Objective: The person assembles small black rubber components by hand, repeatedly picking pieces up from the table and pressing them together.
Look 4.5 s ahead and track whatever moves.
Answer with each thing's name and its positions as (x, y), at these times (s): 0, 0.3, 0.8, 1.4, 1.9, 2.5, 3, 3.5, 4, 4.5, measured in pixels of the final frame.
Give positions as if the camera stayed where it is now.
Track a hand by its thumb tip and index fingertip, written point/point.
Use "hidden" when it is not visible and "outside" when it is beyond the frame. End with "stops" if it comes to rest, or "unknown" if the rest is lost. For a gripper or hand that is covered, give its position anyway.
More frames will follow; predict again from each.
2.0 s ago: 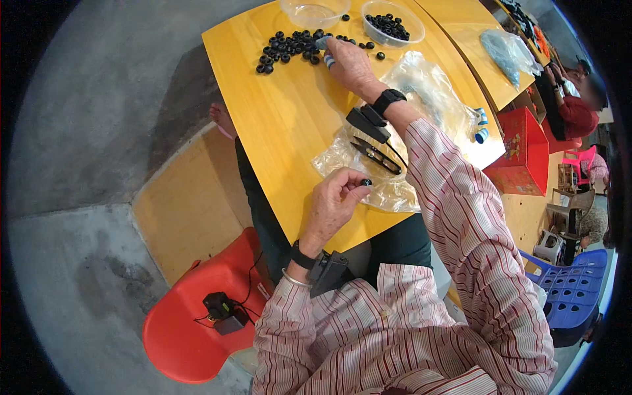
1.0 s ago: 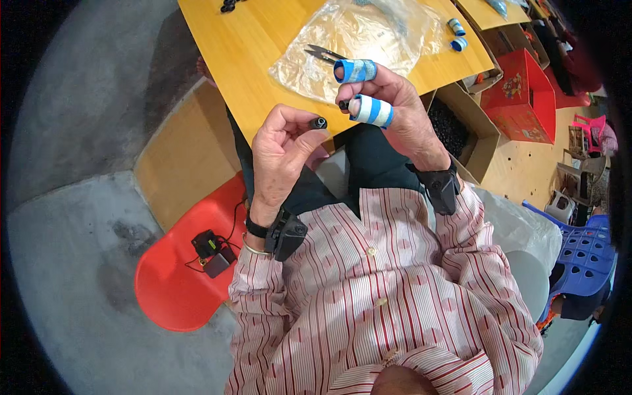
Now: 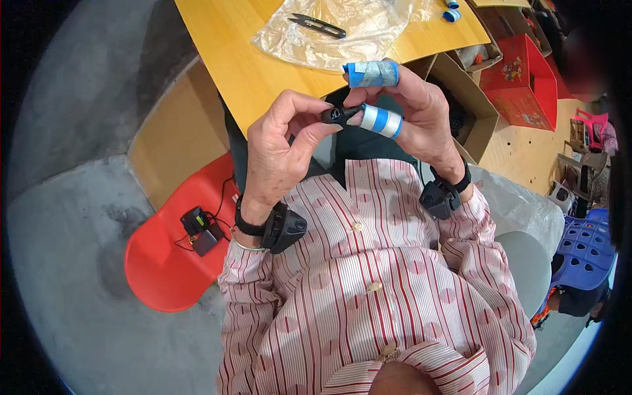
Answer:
black round cap: (333, 116) (333, 119) (332, 123) (329, 121) (328, 122) (321, 124) (325, 127) (328, 126) (339, 137) (345, 138)
small black insert: (352, 112) (349, 117) (345, 125) (336, 127) (332, 126) (328, 126) (335, 134) hidden hidden hidden
left hand: (330, 123)/(322, 109) (328, 127)/(321, 113) (329, 130)/(323, 118) (323, 125)/(327, 114) (323, 129)/(325, 116) (323, 130)/(323, 116) (325, 131)/(325, 116) (330, 134)/(311, 107) (339, 145)/(319, 101) (346, 143)/(326, 103)
right hand: (359, 116)/(349, 78) (356, 122)/(350, 87) (352, 128)/(342, 94) (353, 131)/(337, 105) (346, 131)/(325, 103) (346, 133)/(326, 103) (334, 152)/(338, 112) (338, 150)/(332, 114) (344, 156)/(337, 122) (341, 158)/(341, 127)

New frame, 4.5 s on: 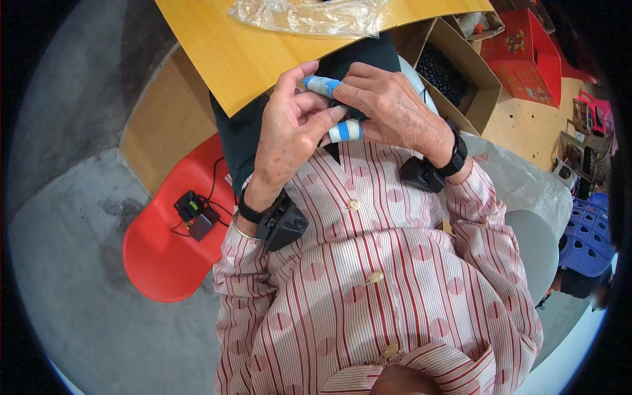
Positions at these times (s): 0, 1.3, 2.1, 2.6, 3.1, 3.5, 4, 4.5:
black round cap: (338, 107) (337, 116) (336, 126) (334, 127) (340, 106) hidden hidden hidden
left hand: (339, 112)/(315, 70) (330, 118)/(321, 79) (350, 160)/(347, 92) (343, 155)/(341, 96) (342, 141)/(335, 78) (252, 42)/(249, 27) outside outside
right hand: (335, 129)/(333, 94) (340, 129)/(340, 110) (329, 142)/(336, 114) (334, 141)/(335, 118) (344, 117)/(345, 96) (463, 55)/(472, 47) (465, 75)/(466, 67) (453, 59)/(453, 51)

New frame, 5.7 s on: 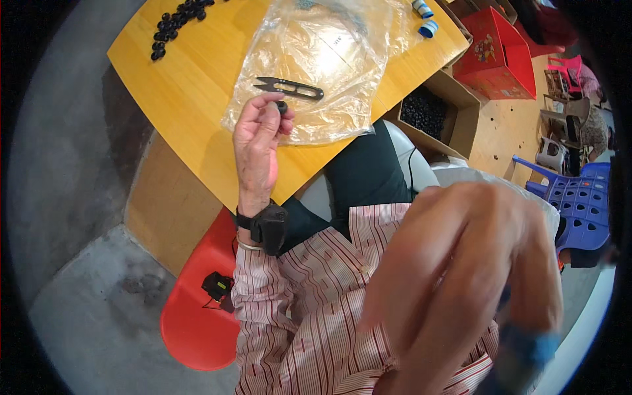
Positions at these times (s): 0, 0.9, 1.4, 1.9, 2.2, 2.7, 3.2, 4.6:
black round cap: (281, 107) (290, 108) (286, 112) (291, 119) (296, 117) (292, 117) hidden (310, 121)
left hand: (278, 107)/(283, 96) (287, 109)/(289, 101) (278, 112)/(288, 101) (283, 118)/(292, 112) (291, 116)/(297, 110) (283, 113)/(295, 108) (286, 114)/(295, 113) (312, 129)/(315, 116)
right hand: (455, 359)/(410, 350) (361, 50)/(349, 38) (322, 103)/(306, 73) (316, 116)/(309, 104) (319, 115)/(315, 104) (319, 114)/(315, 98) (326, 132)/(288, 109) outside

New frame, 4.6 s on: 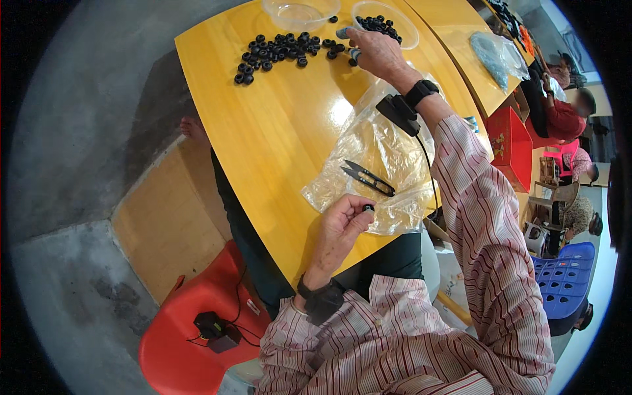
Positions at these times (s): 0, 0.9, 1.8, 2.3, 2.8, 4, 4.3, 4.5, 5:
black round cap: (368, 208) (355, 194) (355, 195) (360, 200) (366, 202) (373, 210) (374, 212) (372, 214) (373, 218)
small black insert: hidden (371, 197) (365, 207) (377, 203) (380, 206) (382, 216) (381, 221) (378, 223) (378, 226)
left hand: (369, 216)/(373, 204) (356, 198)/(359, 191) (356, 200)/(356, 188) (361, 204)/(362, 193) (366, 212)/(368, 197) (368, 214)/(376, 201) (371, 215)/(378, 202) (369, 218)/(376, 204) (370, 219)/(375, 207)
right hand: (362, 53)/(346, 36) (387, 204)/(381, 194) (368, 215)/(376, 199) (383, 206)/(389, 175) (386, 206)/(388, 173) (391, 218)/(393, 209) (385, 220)/(389, 200) (387, 225)/(392, 213) (386, 230)/(394, 208)

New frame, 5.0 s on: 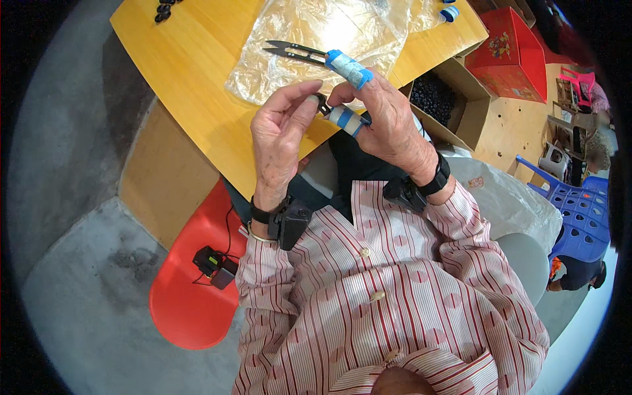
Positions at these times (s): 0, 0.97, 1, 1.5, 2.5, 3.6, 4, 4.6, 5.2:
black round cap: (318, 100) (320, 101) (320, 101) (320, 102) (331, 111) (334, 124) (332, 127) (334, 133) (337, 135)
left hand: (313, 101)/(319, 86) (320, 109)/(319, 91) (320, 109)/(319, 91) (318, 109)/(319, 91) (328, 111)/(326, 97) (330, 120)/(300, 78) (329, 127)/(305, 83) (329, 128)/(308, 82) (325, 128)/(312, 88)
right hand: (344, 115)/(335, 79) (343, 119)/(329, 83) (346, 118)/(330, 83) (334, 136)/(339, 73) (331, 132)/(338, 98) (324, 142)/(324, 108) (324, 144)/(332, 114) (315, 155)/(332, 117) (321, 157)/(335, 125)

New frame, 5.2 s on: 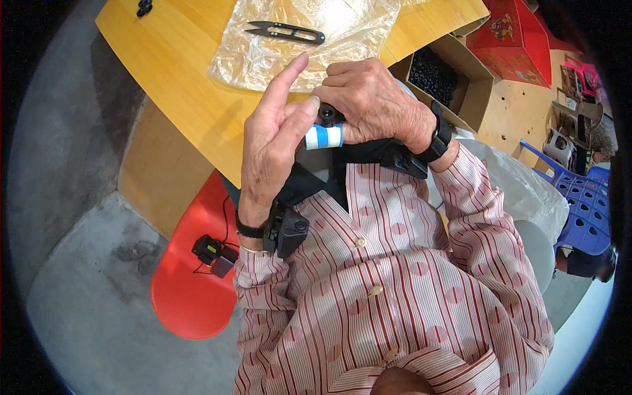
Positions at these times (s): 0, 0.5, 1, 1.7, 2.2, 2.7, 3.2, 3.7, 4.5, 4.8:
black round cap: (328, 114) (330, 121) (341, 133) (340, 133) (337, 134) (339, 144) (426, 63) hidden hidden hidden
left hand: (313, 105)/(299, 65) (354, 164)/(335, 86) (359, 166)/(345, 107) (361, 165)/(347, 107) (358, 170)/(346, 106) (355, 171)/(343, 118) (308, 133)/(289, 83) (211, 24)/(207, 16) outside outside/(234, 1)
right hand: (311, 138)/(326, 103) (314, 148)/(335, 110) (325, 158)/(350, 122) (327, 152)/(350, 123) (324, 156)/(346, 124) (332, 160)/(347, 132) (402, 71)/(413, 64) (470, 64)/(483, 56) (426, 48)/(430, 36) outside

